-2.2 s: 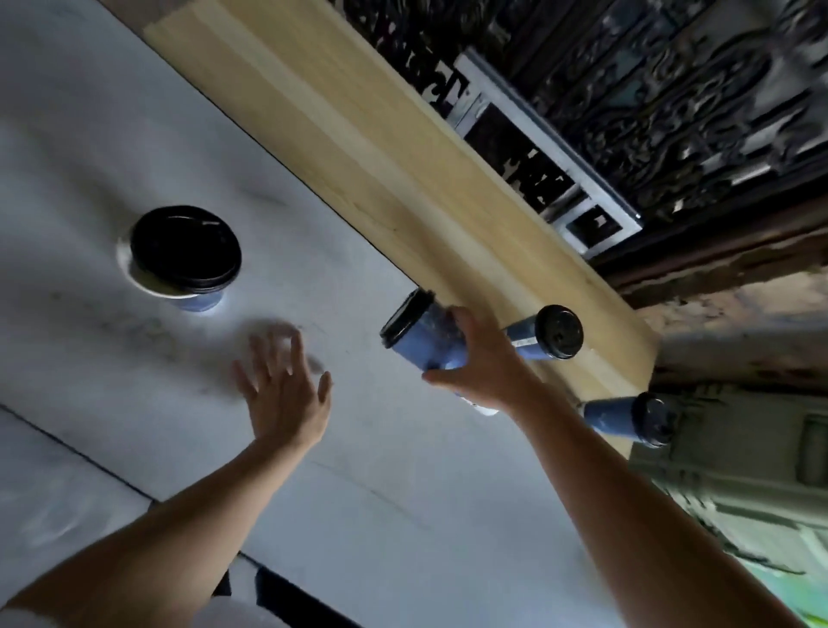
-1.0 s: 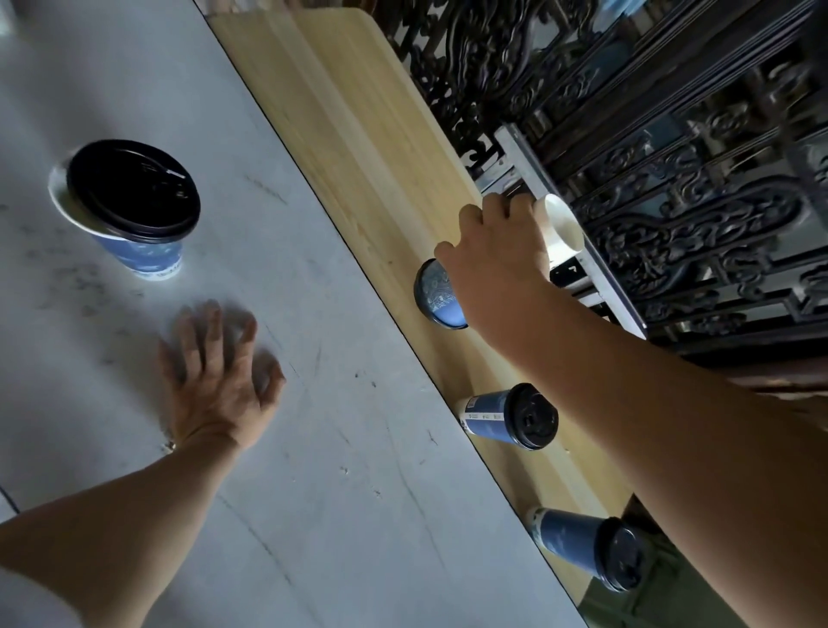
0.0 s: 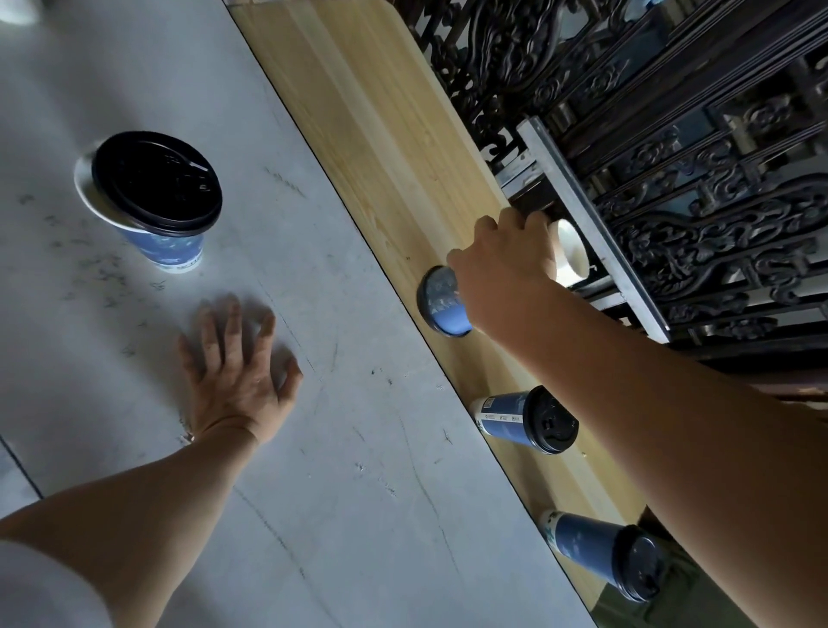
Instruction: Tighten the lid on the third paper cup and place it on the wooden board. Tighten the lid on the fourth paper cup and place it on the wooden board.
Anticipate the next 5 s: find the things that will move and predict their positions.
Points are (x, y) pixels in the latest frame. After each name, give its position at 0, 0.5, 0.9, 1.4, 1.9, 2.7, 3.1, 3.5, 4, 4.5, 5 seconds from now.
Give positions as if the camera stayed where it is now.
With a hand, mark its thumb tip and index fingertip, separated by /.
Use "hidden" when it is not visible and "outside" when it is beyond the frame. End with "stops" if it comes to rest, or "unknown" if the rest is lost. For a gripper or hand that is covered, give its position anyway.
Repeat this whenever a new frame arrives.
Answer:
blue paper cup with black lid: (497, 278) (452, 311) (469, 271) (465, 299) stops
blue paper cup with black lid: (155, 203) (155, 203) (155, 203) (155, 203) (155, 203) (155, 203) (155, 203) (150, 201) (128, 230) (130, 234) (122, 226)
left hand: (290, 366)/(263, 318) (290, 367)/(263, 318) (290, 367)/(262, 318) (289, 366)/(260, 315) (289, 366)/(260, 317) (190, 384)/(216, 366) (68, 258)/(114, 217) (119, 259)/(183, 188) (98, 289)/(170, 218) (97, 291)/(172, 220) (96, 179)/(144, 202)
right hand: (489, 296)/(481, 258) (466, 329)/(446, 285) (438, 296)/(484, 258) (429, 314)/(476, 302) (419, 359)/(445, 346) (256, 351)/(256, 348) (181, 188)/(236, 182) (105, 211)/(206, 158) (67, 242)/(157, 172) (75, 253)/(168, 184) (79, 242)/(191, 197)

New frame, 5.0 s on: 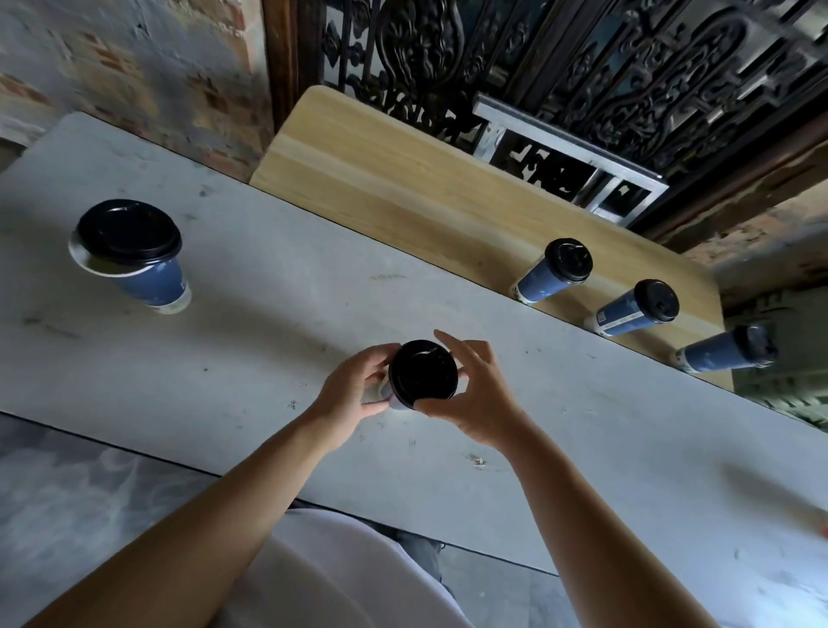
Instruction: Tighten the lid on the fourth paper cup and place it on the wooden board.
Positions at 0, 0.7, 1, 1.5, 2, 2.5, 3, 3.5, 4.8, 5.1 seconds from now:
blue paper cup with black lid: (419, 375) (422, 378) (424, 377) (422, 378) (424, 378) (418, 394) (411, 400) stops
left hand: (400, 362)/(413, 355) (395, 349)/(415, 350) (395, 347)/(417, 342) (410, 332)/(406, 350) (412, 332)/(429, 345) (418, 347)/(411, 357) (409, 353)/(404, 375) (410, 348)/(421, 364) (399, 354)/(409, 376) (395, 351)/(404, 375)
right hand: (418, 398)/(431, 334) (456, 363)/(436, 359) (460, 359)/(437, 362) (462, 368)/(438, 359) (460, 365)/(438, 367) (457, 371)/(433, 375) (451, 377)/(428, 376) (452, 377)/(428, 379) (451, 404)/(427, 384) (403, 417)/(425, 374)

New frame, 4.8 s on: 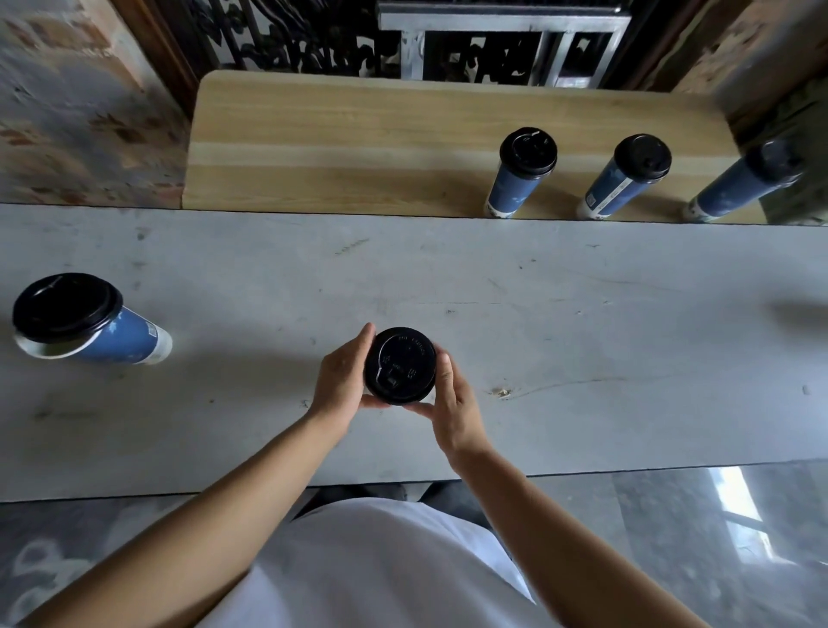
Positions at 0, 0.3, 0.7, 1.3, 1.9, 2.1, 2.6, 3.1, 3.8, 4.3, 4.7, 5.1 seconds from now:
blue paper cup with black lid: (400, 366) (400, 362) (418, 312) (405, 138) (358, 181) (365, 158) (359, 165) (369, 183) (367, 180) (381, 142) (387, 155) (386, 163)
left hand: (371, 324)/(391, 342) (369, 321)/(390, 341) (353, 321)/(329, 316) (341, 349)/(310, 328) (333, 348)/(301, 330) (333, 346)/(296, 330) stops
right hand: (441, 354)/(414, 342) (390, 385)/(407, 333) (405, 344)/(416, 287) (409, 158)/(389, 142) (372, 191)/(336, 181) (380, 169)/(348, 159) (370, 176)/(341, 165) (384, 193)/(357, 183) (360, 217)/(353, 167) (367, 175)/(383, 140) (372, 186)/(395, 159) (372, 200)/(395, 171)

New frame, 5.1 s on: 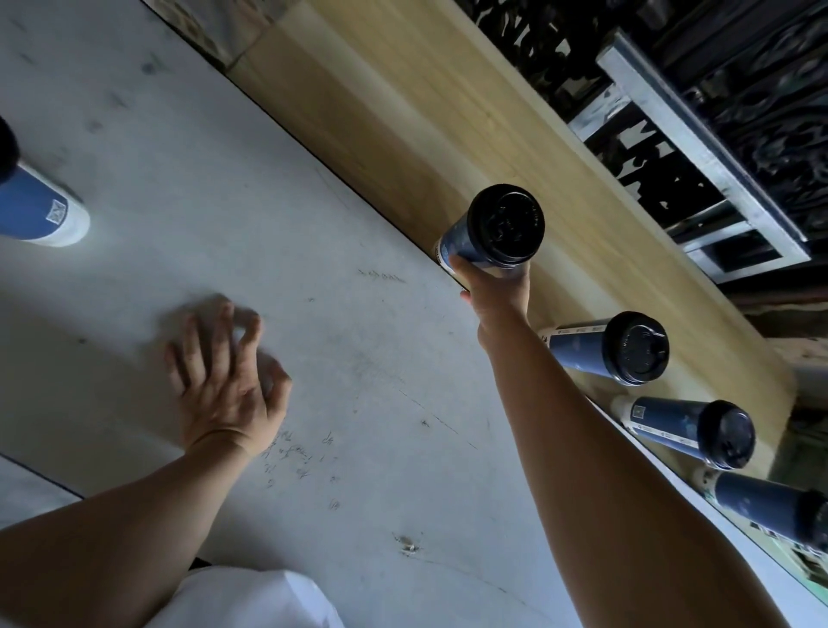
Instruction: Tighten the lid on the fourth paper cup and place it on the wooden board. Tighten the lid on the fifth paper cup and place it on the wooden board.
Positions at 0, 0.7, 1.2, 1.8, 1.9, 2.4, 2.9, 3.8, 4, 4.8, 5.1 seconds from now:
blue paper cup with black lid: (31, 197) (31, 197) (31, 197) (31, 197) (9, 167) (76, 225) (116, 271) (118, 279) (125, 278) (112, 284) (118, 282)
left hand: (274, 376)/(248, 323) (275, 378)/(250, 325) (178, 393)/(198, 377) outside outside (5, 302)/outside (60, 351)/(57, 244) (50, 351)/(55, 240) (3, 285)/(24, 256) outside outside
right hand: (443, 258)/(491, 237) (409, 354)/(415, 325) (255, 435)/(267, 402) outside outside outside outside outside/(8, 199) outside/(38, 202) (86, 283)/(65, 275) (93, 288)/(71, 271)

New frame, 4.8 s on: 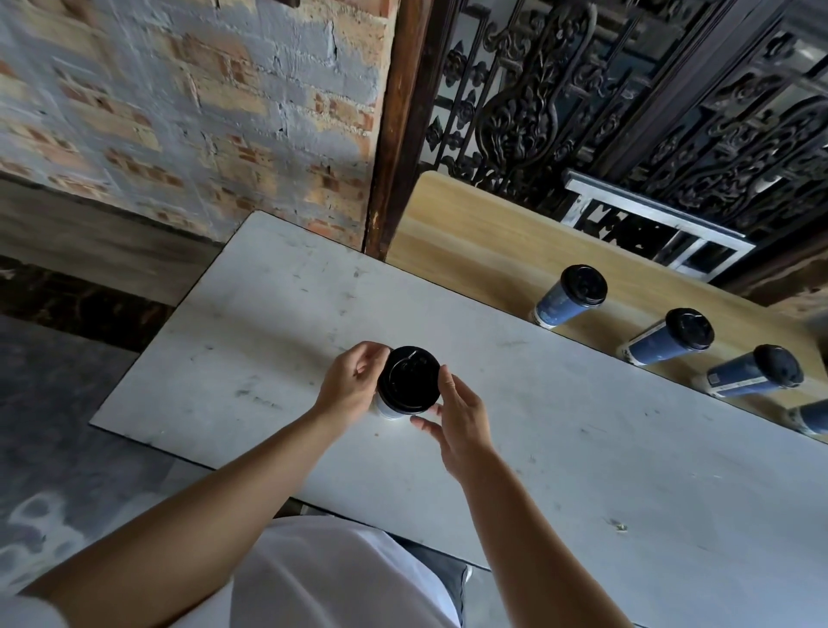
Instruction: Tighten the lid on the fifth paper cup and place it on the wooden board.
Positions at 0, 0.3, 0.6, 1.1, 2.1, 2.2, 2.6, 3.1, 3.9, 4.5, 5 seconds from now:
blue paper cup with black lid: (406, 383) (406, 382) (407, 381) (409, 381) (413, 395) (413, 396) (416, 393) (420, 413) (421, 417) stops
left hand: (388, 349)/(392, 359) (388, 350)/(399, 357) (389, 349)/(404, 352) (386, 349)/(408, 346) (400, 356)/(405, 366) (399, 357)/(409, 361) (387, 362)/(405, 371) (407, 368)/(400, 394) (410, 372)/(413, 389) (410, 380)/(400, 404) (411, 380)/(418, 393)
right hand: (441, 367)/(422, 371) (442, 370)/(420, 369) (440, 372)/(419, 373) (441, 370)/(421, 373) (449, 380)/(426, 383) (448, 382)/(424, 387) (451, 393)/(429, 389) (459, 394)/(435, 393) (460, 412)/(436, 403) (460, 413)/(439, 410) (459, 411)/(433, 407)

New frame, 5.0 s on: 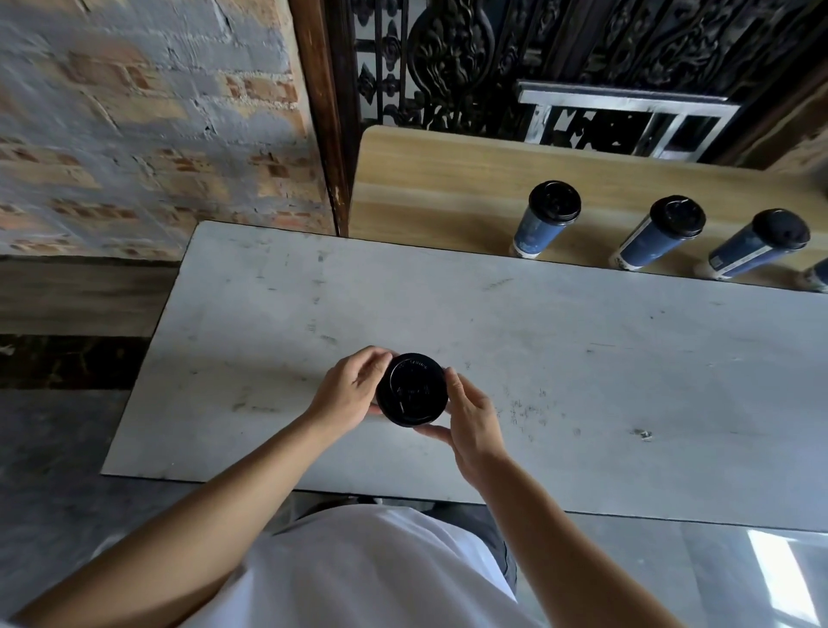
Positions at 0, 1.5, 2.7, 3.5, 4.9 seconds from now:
blue paper cup with black lid: (411, 390) (411, 378) (429, 363) (481, 155) (457, 159)
left hand: (389, 352)/(400, 363) (376, 348)/(385, 359) (394, 326)/(410, 328) (407, 320)/(368, 308) (392, 315)/(361, 302)
right hand: (447, 369)/(422, 372) (448, 361)/(423, 365) (428, 395)/(442, 319) (502, 164)/(467, 145) (456, 164)/(446, 160)

